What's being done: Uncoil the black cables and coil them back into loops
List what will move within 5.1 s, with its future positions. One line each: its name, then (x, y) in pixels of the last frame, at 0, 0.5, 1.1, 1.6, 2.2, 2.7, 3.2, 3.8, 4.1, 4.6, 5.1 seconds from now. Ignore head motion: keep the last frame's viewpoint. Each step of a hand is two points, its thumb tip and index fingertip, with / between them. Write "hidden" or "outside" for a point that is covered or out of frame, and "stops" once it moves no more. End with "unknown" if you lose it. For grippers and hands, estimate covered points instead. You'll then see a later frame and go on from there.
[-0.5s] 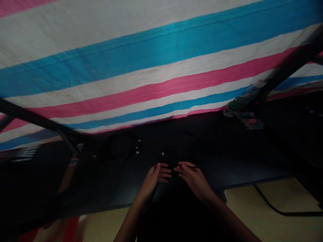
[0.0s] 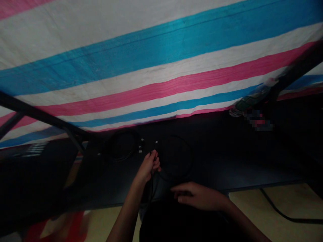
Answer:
black cable: (172, 161) (167, 173) (171, 172) (173, 167) (172, 166) (172, 156) (174, 159) (182, 153) (180, 151) (178, 163) (181, 166)
left hand: (158, 149)/(158, 156) (164, 152)/(163, 155) (165, 147)/(166, 152) (158, 148)/(160, 153) (164, 145)/(161, 146) (156, 144)/(156, 142) (164, 145)/(164, 140) (164, 154)/(159, 150) (166, 152)/(162, 151) (164, 151)/(162, 148) (167, 154)/(166, 151)
right hand: (177, 196)/(168, 190) (171, 152)/(165, 149) (176, 149)/(174, 152) (183, 147)/(186, 150) (175, 142)/(174, 143) (187, 142)/(187, 146) (178, 137)/(176, 136) (199, 144)/(200, 143) (186, 140)/(185, 132) (176, 143)/(175, 142) (186, 146)/(188, 143)

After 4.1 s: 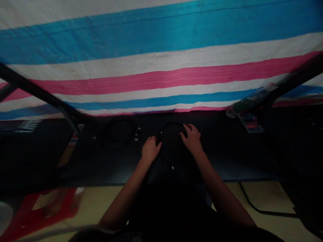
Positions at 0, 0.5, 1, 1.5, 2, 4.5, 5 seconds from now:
black cable: (174, 143) (171, 154) (174, 157) (170, 158) (146, 151) hidden hidden
bundle of coiled black cables: (117, 132) (117, 132) (117, 132) (117, 132) (117, 132) (171, 147) (171, 146)
left hand: (161, 143)/(158, 141) (159, 142)/(157, 139) (161, 145)/(161, 142) (158, 146)/(158, 145) (128, 139)/(131, 133) (151, 144)/(149, 137) (152, 144)/(150, 137)
right hand: (181, 133)/(182, 126) (172, 135)/(170, 135) (180, 140)/(182, 136) (177, 140)/(176, 139) (159, 140)/(156, 131) unknown

